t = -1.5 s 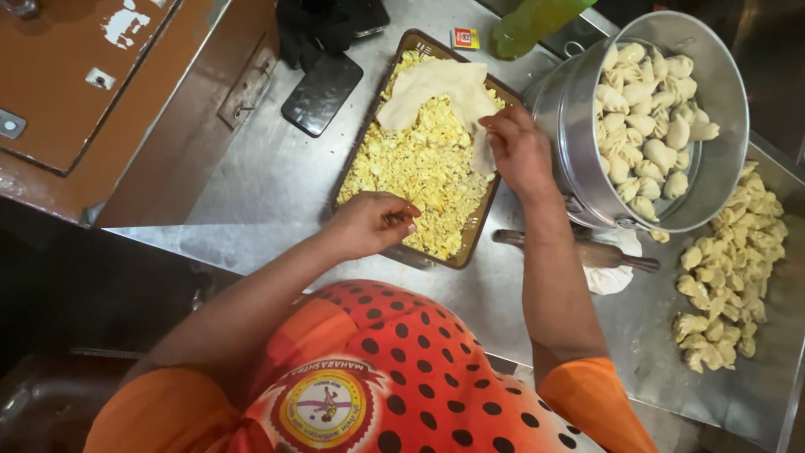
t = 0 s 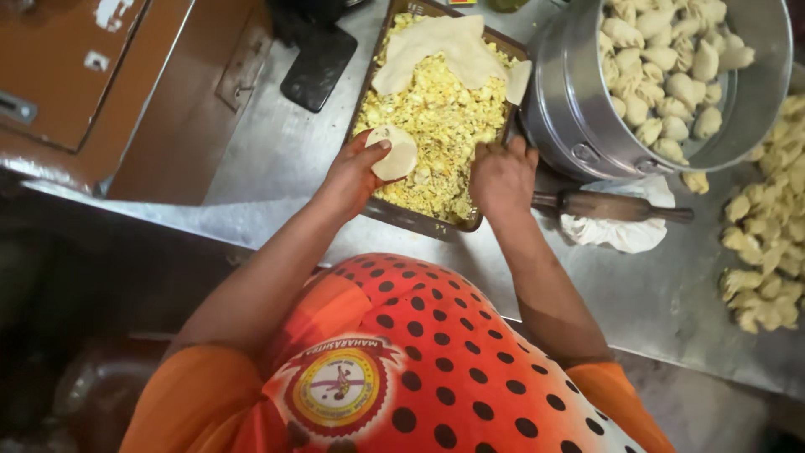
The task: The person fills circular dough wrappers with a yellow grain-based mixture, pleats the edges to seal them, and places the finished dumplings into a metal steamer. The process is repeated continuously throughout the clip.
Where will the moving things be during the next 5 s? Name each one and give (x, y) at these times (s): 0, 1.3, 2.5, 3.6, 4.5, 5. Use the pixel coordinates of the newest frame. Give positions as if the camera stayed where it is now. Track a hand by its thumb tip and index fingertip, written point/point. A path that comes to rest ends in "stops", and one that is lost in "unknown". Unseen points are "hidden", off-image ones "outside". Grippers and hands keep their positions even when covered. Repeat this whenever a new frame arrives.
round dough wrapper dumpling: (394, 152) (390, 158) (416, 177) (424, 168) (426, 181) (430, 180)
left hand: (385, 143)/(389, 130) (373, 143)/(387, 134) (402, 128)/(439, 148) (428, 164)/(428, 155) (435, 175)/(438, 171) (437, 175)/(446, 168)
right hand: (477, 165)/(480, 157) (427, 192)/(429, 173) (423, 181)/(421, 167) (448, 191)/(454, 169) (446, 192)/(449, 188) (446, 185)/(446, 181)

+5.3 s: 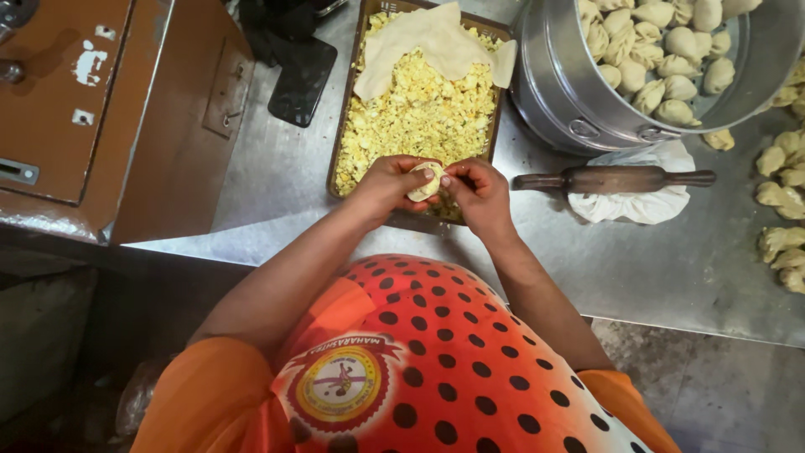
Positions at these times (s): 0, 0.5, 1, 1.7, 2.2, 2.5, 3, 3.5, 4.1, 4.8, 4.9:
right hand: (445, 178)/(448, 175) (435, 185)/(436, 174) (439, 181)/(440, 168) (433, 180)/(434, 172) (432, 184)/(436, 177) (432, 178)/(436, 172) (427, 190)/(425, 182) (441, 174)/(445, 165) (435, 178)/(438, 172) (430, 194)/(427, 172) (432, 192)/(432, 169)

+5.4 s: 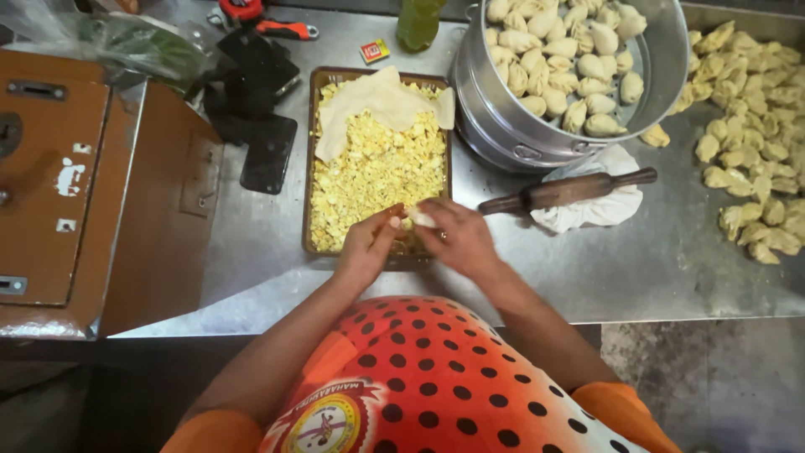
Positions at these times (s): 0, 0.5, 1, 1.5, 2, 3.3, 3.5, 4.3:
round dough wrapper dumpling: (418, 218) (573, 53) stops
round dough wrapper dumpling: (444, 108) (444, 108) (442, 110) (446, 113) (456, 122) (405, 219) (402, 246) (361, 231)
left hand: (395, 221)/(400, 208) (403, 240)/(404, 233) (403, 245)/(408, 234) (405, 247)/(409, 237) (419, 149)/(423, 124) (360, 207)/(394, 208) (344, 206)/(401, 220) (350, 232)/(355, 222)
right hand: (418, 229)/(422, 202) (475, 120)/(479, 107) (432, 137)/(437, 135) (450, 114)/(449, 109) (467, 122)/(467, 120) (415, 223)/(414, 213) (406, 240)/(397, 234) (422, 229)/(415, 207)

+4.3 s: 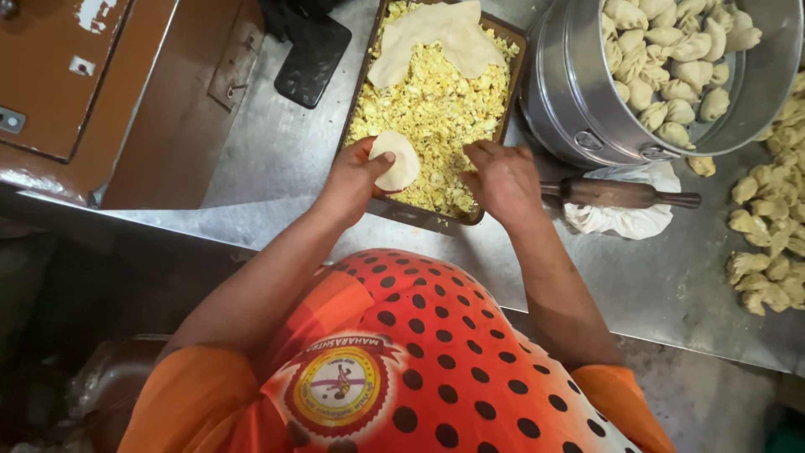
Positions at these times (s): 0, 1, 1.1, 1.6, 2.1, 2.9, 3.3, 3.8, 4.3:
round dough wrapper dumpling: (394, 161) (402, 160) (407, 165) (419, 169) (422, 169) (397, 163) (402, 163) (418, 167) (420, 169)
left hand: (393, 155)/(399, 147) (396, 150)/(399, 140) (394, 137)/(412, 142) (401, 134)/(431, 149) (405, 140)/(428, 154) (392, 149)/(402, 147) (386, 136)/(410, 144) (414, 154)/(428, 154) (416, 165)/(425, 154)
right hand: (467, 179)/(467, 153) (455, 181)/(455, 163) (451, 175)/(452, 153) (431, 176)/(437, 149) (455, 164)/(449, 151) (447, 195)/(444, 195) (446, 171)/(448, 155) (439, 170)/(435, 150) (433, 175)/(430, 164)

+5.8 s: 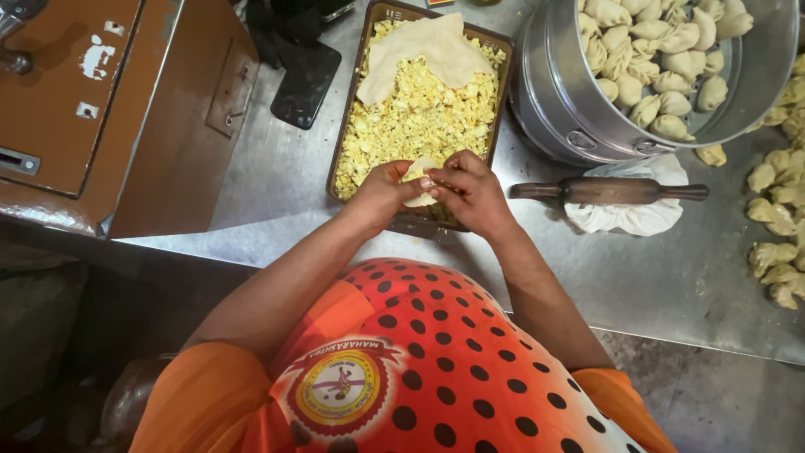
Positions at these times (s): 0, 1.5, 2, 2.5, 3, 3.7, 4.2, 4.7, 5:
round dough wrapper dumpling: (420, 182) (431, 181) (424, 181) (430, 184) (426, 178) (429, 181) (427, 178) (433, 176) (434, 174)
left hand: (428, 179)/(432, 176) (435, 180)/(442, 175) (428, 175)/(436, 170) (431, 184)/(436, 179) (427, 175)/(433, 168) (429, 178)/(438, 172) (421, 176)/(433, 167) (423, 176)/(441, 165) (425, 173)/(441, 153)
right hand: (434, 193)/(431, 173) (450, 180)/(451, 180) (443, 195)/(441, 179) (441, 189)/(449, 178) (441, 181)/(442, 174) (437, 182)/(445, 174) (430, 188)/(433, 181) (440, 183)/(442, 169) (444, 176)/(445, 170)

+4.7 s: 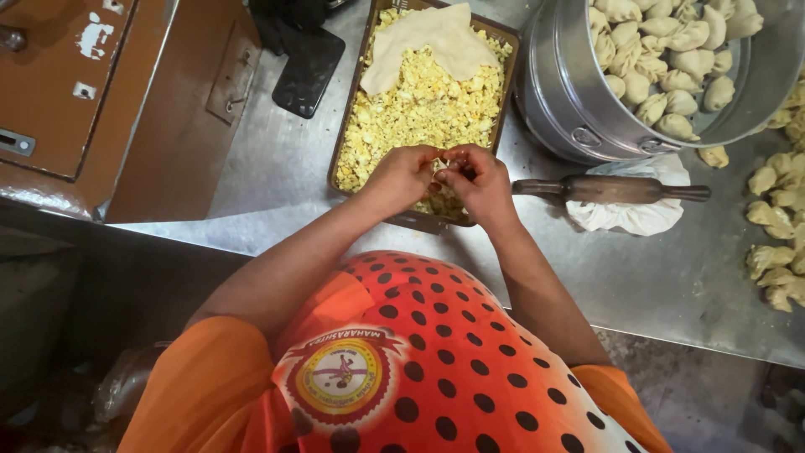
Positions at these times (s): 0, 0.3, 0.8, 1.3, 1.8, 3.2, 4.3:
round dough wrapper dumpling: (439, 167) (441, 165) (443, 165) (443, 159) (456, 162) (449, 171) (455, 181)
left hand: (430, 167)/(448, 157) (431, 164)/(449, 145) (435, 161)/(450, 148) (437, 155)/(448, 138) (441, 165)/(457, 152) (438, 162)/(449, 158) (436, 170)/(446, 166)
right hand: (447, 174)/(449, 160) (450, 168)/(452, 162) (452, 167)/(456, 163) (445, 175)/(448, 165) (463, 162)/(471, 149) (445, 188)/(447, 153) (457, 193)/(474, 167)

